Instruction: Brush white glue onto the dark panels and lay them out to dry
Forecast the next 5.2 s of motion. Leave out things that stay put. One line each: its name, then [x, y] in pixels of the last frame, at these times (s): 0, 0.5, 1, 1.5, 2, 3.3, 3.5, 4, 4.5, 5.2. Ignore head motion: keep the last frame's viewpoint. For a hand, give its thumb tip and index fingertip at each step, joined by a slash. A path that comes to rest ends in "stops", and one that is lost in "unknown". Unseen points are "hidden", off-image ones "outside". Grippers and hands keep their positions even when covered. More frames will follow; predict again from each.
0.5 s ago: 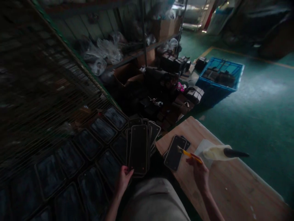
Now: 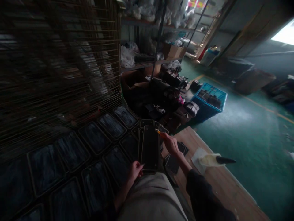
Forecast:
yellow-handled glue brush: [161, 133] [158, 138] [155, 158] [153, 132] [153, 143] [154, 159] [159, 154] [155, 127] [156, 129] [158, 165]
left hand: [145, 163]/[140, 166] [144, 163]/[140, 165] [144, 162]/[140, 164] [143, 162]/[140, 164] [140, 162]/[139, 163] [141, 160]/[141, 161] stops
right hand: [162, 137]/[160, 135] [160, 143]/[159, 143] [159, 157]/[156, 157] [154, 136]/[153, 136] [155, 144]/[153, 144] [159, 156]/[157, 156] [162, 150]/[161, 151] [157, 130]/[155, 129] [160, 133]/[156, 132] [161, 171]/[159, 170]

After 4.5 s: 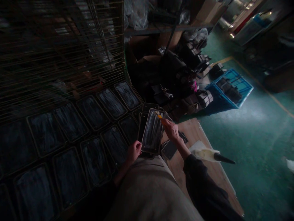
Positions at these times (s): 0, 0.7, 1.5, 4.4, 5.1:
yellow-handled glue brush: [160, 117] [155, 156] [160, 150] [153, 134] [152, 132]
right hand: [164, 124]/[160, 121] [157, 163]/[155, 161] [166, 160]/[163, 155] [153, 145]/[152, 138] [155, 139]/[153, 137]

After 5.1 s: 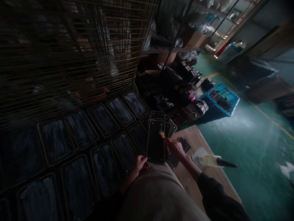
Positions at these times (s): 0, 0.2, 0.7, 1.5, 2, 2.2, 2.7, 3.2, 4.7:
yellow-handled glue brush: [164, 136] [163, 150] [161, 155] [158, 136] [162, 149] [167, 128] [165, 140] hidden [169, 125]
left hand: [150, 156]/[146, 159] [150, 156]/[147, 159] [150, 155]/[148, 156] [149, 155]/[148, 156] [150, 155]/[149, 156] [151, 154]/[149, 155] [151, 154]/[149, 156] stops
right hand: [167, 142]/[164, 141] [167, 156]/[164, 155] [166, 152]/[162, 153] [161, 141]/[158, 139] [167, 147]/[164, 147] [170, 131]/[167, 129] [169, 144]/[166, 143] unknown

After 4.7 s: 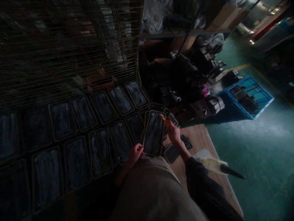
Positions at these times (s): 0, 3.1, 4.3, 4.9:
yellow-handled glue brush: [164, 120] [166, 135] [217, 170] [213, 168]
dark rounded rectangular panel: [154, 133] [35, 128] stops
left hand: [145, 148]/[143, 148] [71, 141]/[71, 144] [146, 154]/[143, 152] [149, 154]/[146, 152]
right hand: [168, 126]/[165, 124] [158, 143]/[157, 139] [219, 170]/[214, 168] [213, 169]/[210, 167]

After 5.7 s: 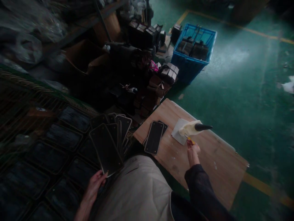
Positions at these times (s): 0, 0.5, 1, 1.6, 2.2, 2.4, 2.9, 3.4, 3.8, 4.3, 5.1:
yellow-handled glue brush: [190, 140] [162, 135] [93, 143] [90, 141] [96, 154] [98, 174] [89, 146] [92, 173] [86, 175] [82, 148] [80, 140]
dark rounded rectangular panel: [106, 150] [105, 153] [103, 154] stops
left hand: [110, 173]/[108, 170] [103, 176]/[105, 169] [99, 177]/[99, 176] stops
right hand: [196, 138]/[192, 138] [168, 138]/[167, 137] [96, 148]/[97, 144] [91, 145]/[95, 143] [98, 157]/[100, 154] [100, 177]/[101, 174] [89, 148]/[91, 145] [92, 176]/[97, 172] [85, 174]/[90, 171] [85, 152]/[88, 149] [84, 141]/[84, 138]

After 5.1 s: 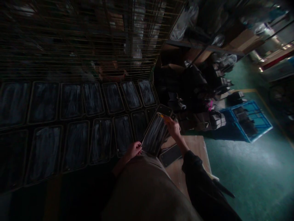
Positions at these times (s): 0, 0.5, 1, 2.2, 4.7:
yellow-handled glue brush: [163, 117] [164, 133] [166, 131] [159, 155] hidden
dark rounded rectangular panel: [155, 134] [157, 134] [157, 133] [157, 133] [67, 97]
left hand: [144, 148]/[142, 147] [144, 147]/[142, 147] [144, 148]/[143, 147] [145, 147]/[143, 147] [59, 111]/[56, 113]
right hand: [167, 121]/[164, 118] [168, 136]/[166, 134] [168, 137]/[165, 134] [164, 161]/[161, 159] unknown

